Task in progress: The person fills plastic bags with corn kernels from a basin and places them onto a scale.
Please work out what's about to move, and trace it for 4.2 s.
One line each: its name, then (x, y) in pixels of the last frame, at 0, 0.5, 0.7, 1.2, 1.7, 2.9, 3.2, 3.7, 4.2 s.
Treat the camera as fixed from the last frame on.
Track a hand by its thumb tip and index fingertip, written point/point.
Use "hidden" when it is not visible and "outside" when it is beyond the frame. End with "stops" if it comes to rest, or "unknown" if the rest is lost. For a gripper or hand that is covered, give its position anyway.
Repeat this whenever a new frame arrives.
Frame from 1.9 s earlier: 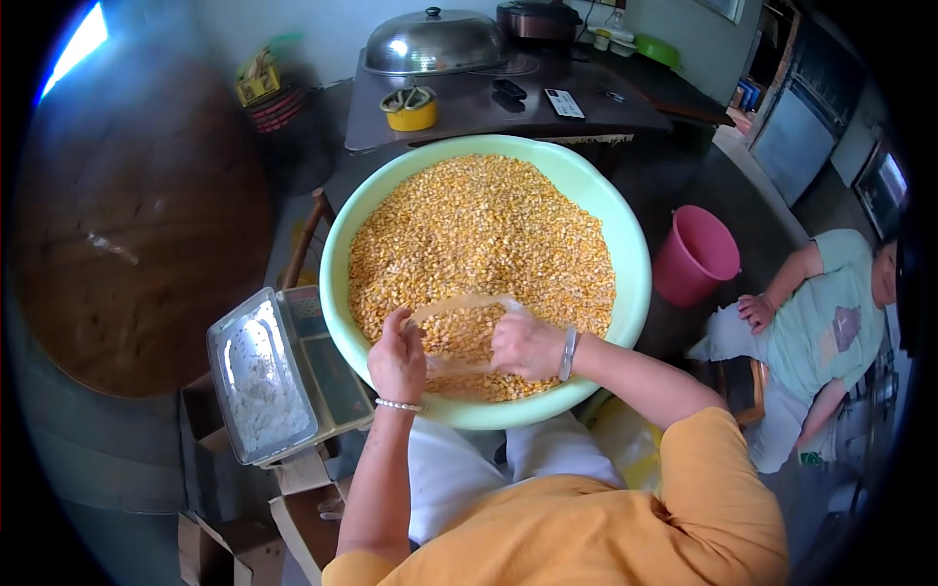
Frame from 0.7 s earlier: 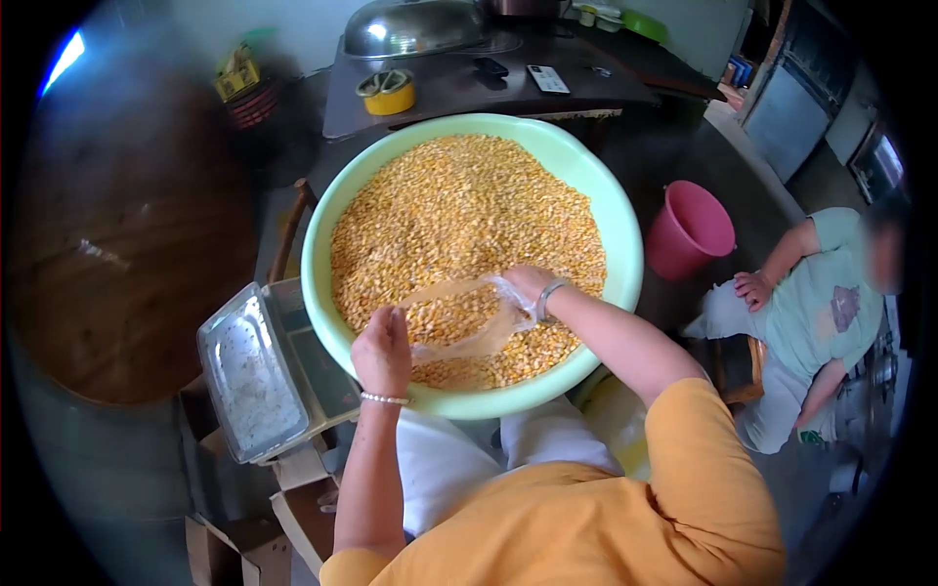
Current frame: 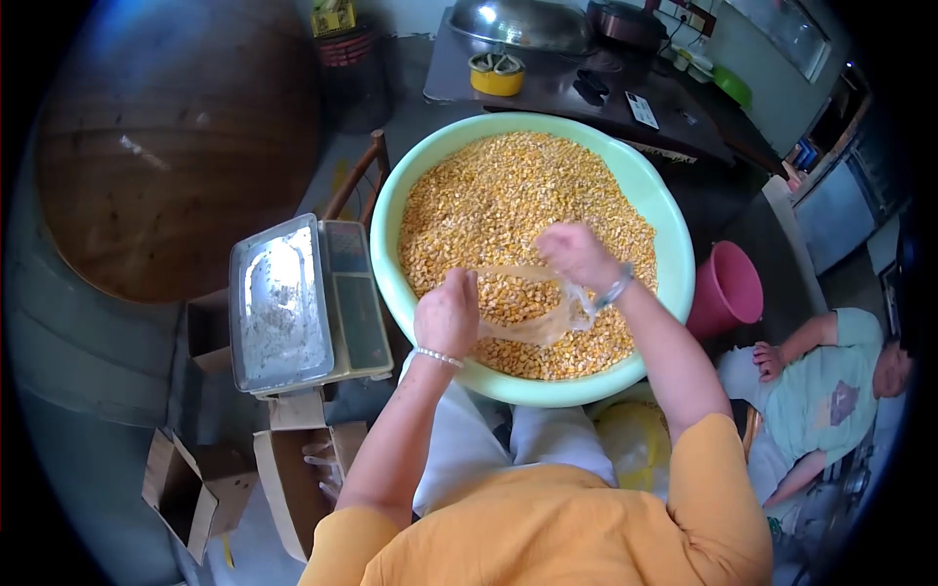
clear plastic bag of corn kernels: (522, 305) (522, 305) (520, 305) (528, 280) (529, 292) (529, 303) (534, 303) (529, 289) (527, 287)
left hand: (473, 276)/(464, 284) (472, 277)/(468, 280) (471, 275)/(466, 281) (455, 221)/(467, 233) (471, 310)/(471, 286) (485, 274)/(493, 256) (489, 296)/(497, 275) (476, 287)/(471, 287) (479, 289)/(476, 293)
right hand: (534, 241)/(540, 257) (564, 259)/(568, 253) (582, 301)/(583, 310) (612, 226)/(599, 237) (581, 288)/(579, 286) (506, 281)/(513, 301) (506, 265)/(510, 276) (595, 241)/(589, 237) (548, 290)/(557, 294)

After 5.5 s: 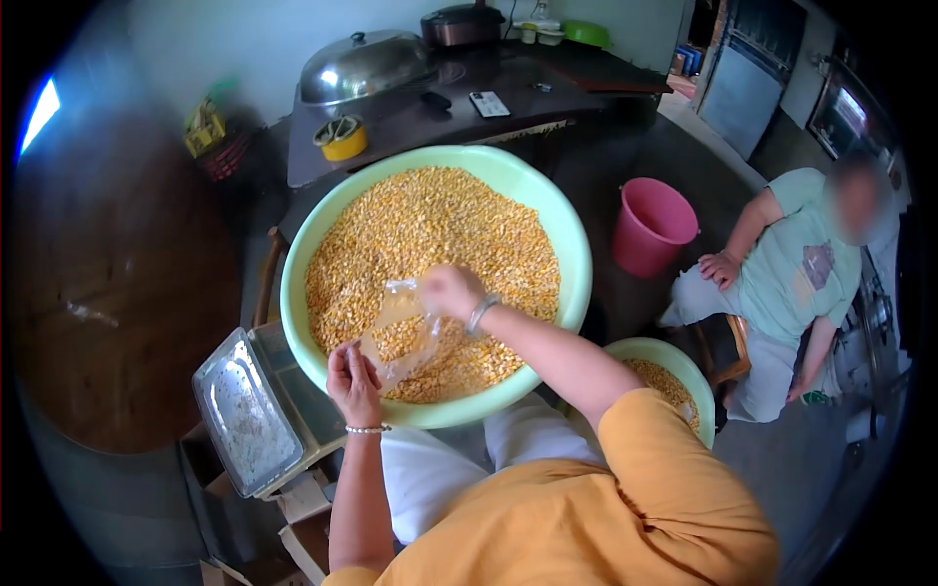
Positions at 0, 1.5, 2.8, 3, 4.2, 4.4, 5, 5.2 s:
clear plastic bag of corn kernels: (405, 331) (399, 356) (191, 410) (211, 419) (254, 420) (249, 421) (237, 427) (237, 427)
left hand: (353, 348)/(359, 345) (380, 302)/(377, 312) (147, 407)/(135, 391) (178, 435)/(172, 425) (251, 411)/(250, 402) (232, 424)/(233, 422) (421, 329)/(404, 324) (419, 340)/(412, 342)
right hand: (425, 293)/(430, 289) (392, 355)/(382, 333) (192, 336)/(183, 336) (207, 363)/(198, 360) (273, 408)/(259, 400) (346, 418)/(337, 415) (479, 360)/(474, 357) (474, 362)/(469, 358)

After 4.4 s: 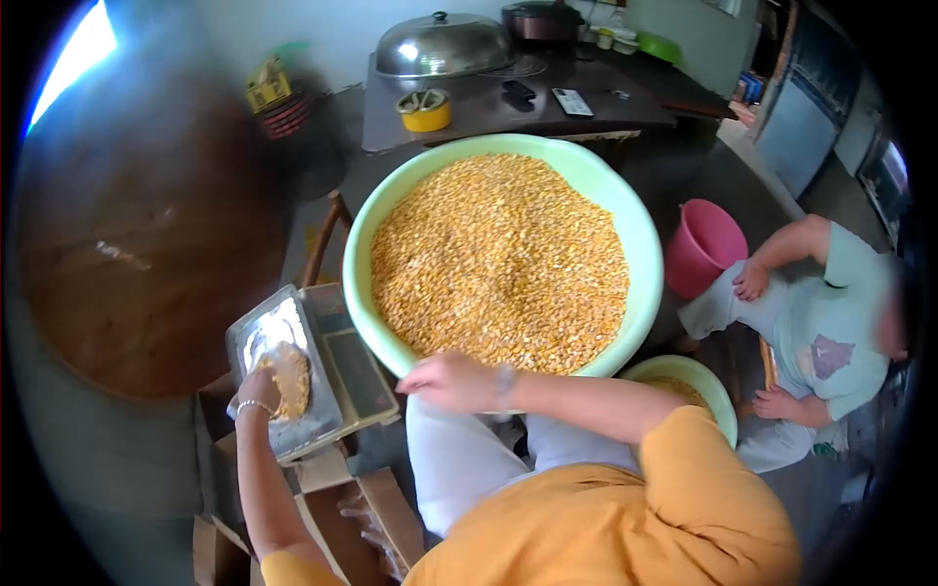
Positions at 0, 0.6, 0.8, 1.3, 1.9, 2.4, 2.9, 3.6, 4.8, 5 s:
left hand: (268, 383)/(268, 381) (492, 312)/(474, 304) (489, 323)/(481, 324) (460, 287)/(470, 295) (236, 373)/(241, 374) (222, 371)/(232, 369) (513, 365)/(508, 362) (506, 365)/(502, 362) (308, 444)/(299, 443) (247, 419)/(233, 429)
right hand: (414, 393)/(403, 389) (557, 350)/(552, 346) (554, 351)/(548, 346) (556, 350)/(549, 347) (553, 351)/(548, 347) (549, 353)/(543, 349) stops

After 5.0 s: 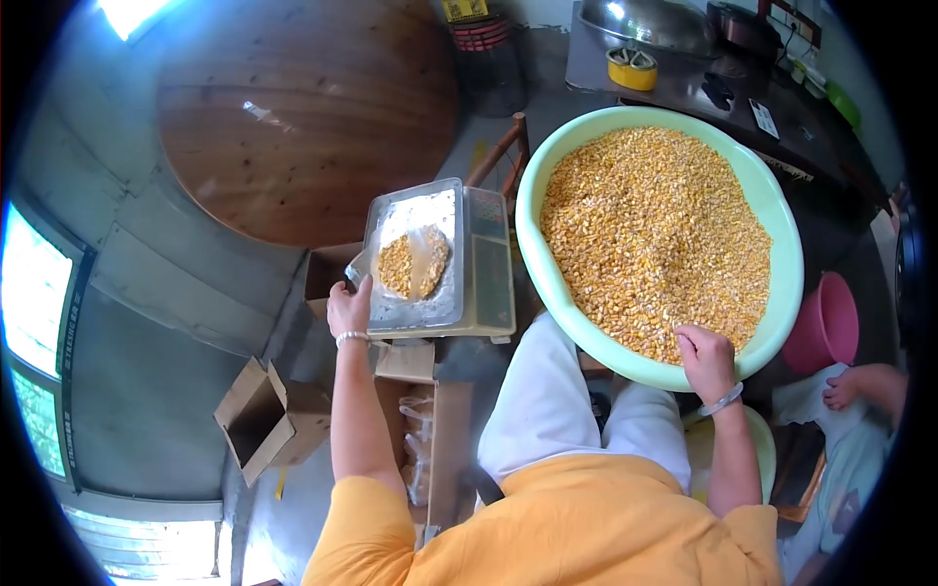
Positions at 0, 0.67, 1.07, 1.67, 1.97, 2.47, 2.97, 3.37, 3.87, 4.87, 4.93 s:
clear plastic bag of corn kernels: (409, 264) (420, 261) (436, 232) (678, 296) (681, 308) (664, 282) (664, 300) (661, 299) (666, 290) (655, 291) (651, 289)
left hand: (366, 281)/(345, 286) (406, 219)/(400, 227) (402, 161)/(398, 173) (679, 235)/(676, 243) (707, 261)/(704, 265) (636, 229)/(641, 227) (642, 291)/(637, 295) (676, 256)/(671, 253) (643, 317)/(651, 263) (633, 265)/(641, 257) (638, 262)/(645, 254)
right hand: (684, 337)/(680, 333) (684, 337)/(682, 335) (688, 340)/(687, 349) (708, 323)/(723, 292) (682, 290)/(697, 251) (706, 257)/(692, 259) (684, 250)/(672, 259) (649, 295)/(646, 271) (690, 248)/(658, 273) (664, 237)/(652, 264) (666, 237)/(649, 257)

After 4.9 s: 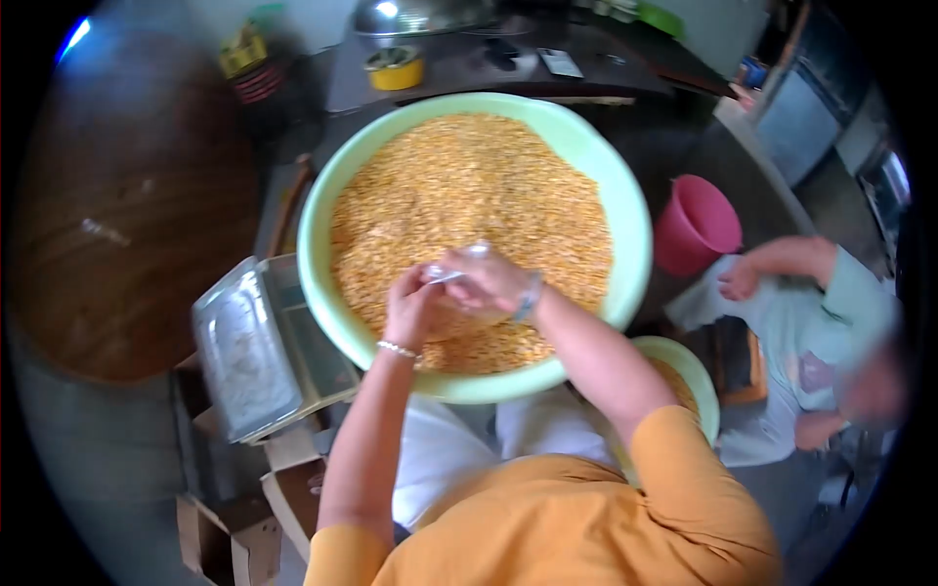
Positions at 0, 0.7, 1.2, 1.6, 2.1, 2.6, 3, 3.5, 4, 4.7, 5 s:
clear plastic bag of corn kernels: (456, 308) (454, 323) (464, 304) (465, 303) (463, 319) (478, 300) (498, 295) (487, 298) (466, 303) (405, 302) (373, 303)
left hand: (434, 283)/(439, 270) (445, 280)/(454, 269) (421, 271)/(418, 266) (410, 275)/(409, 269) (447, 290)/(447, 269) (481, 299)/(468, 262) (482, 278)/(475, 282) (472, 283)/(458, 289) (465, 274)/(460, 274) (409, 257)/(406, 263) (353, 255)/(351, 251)
right hand: (444, 253)/(435, 280) (454, 278)/(445, 270) (469, 276)/(461, 274) (490, 270)/(483, 266) (468, 284)/(460, 285) (480, 265)/(481, 278) (526, 212)/(517, 211) (544, 202)/(537, 226) (497, 271)/(484, 263) (501, 279)/(494, 280) (500, 280)/(493, 280)

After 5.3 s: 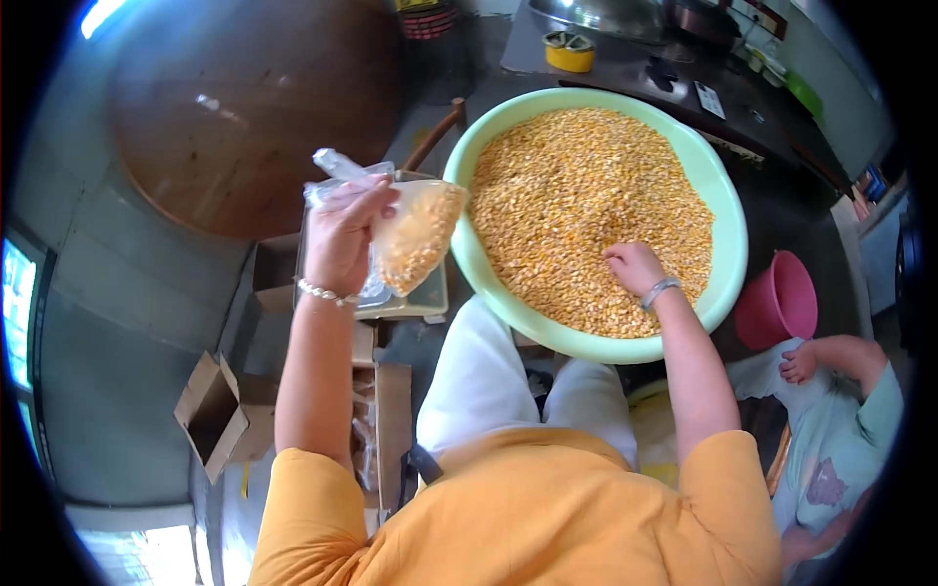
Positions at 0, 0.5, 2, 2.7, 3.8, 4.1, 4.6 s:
clear plastic bag of corn kernels: (412, 231) (314, 389) hidden hidden hidden hidden hidden
left hand: (379, 183)/(385, 182) (292, 375)/(293, 369) (411, 319)/(412, 299) (605, 311)/(602, 307) (595, 297)/(596, 290) stops
right hand: (611, 258)/(606, 258) (608, 253)/(604, 253) (642, 271)/(634, 242) (709, 433)/(707, 424) (715, 412)/(709, 411) (679, 428)/(681, 423) (683, 445)/(681, 440)

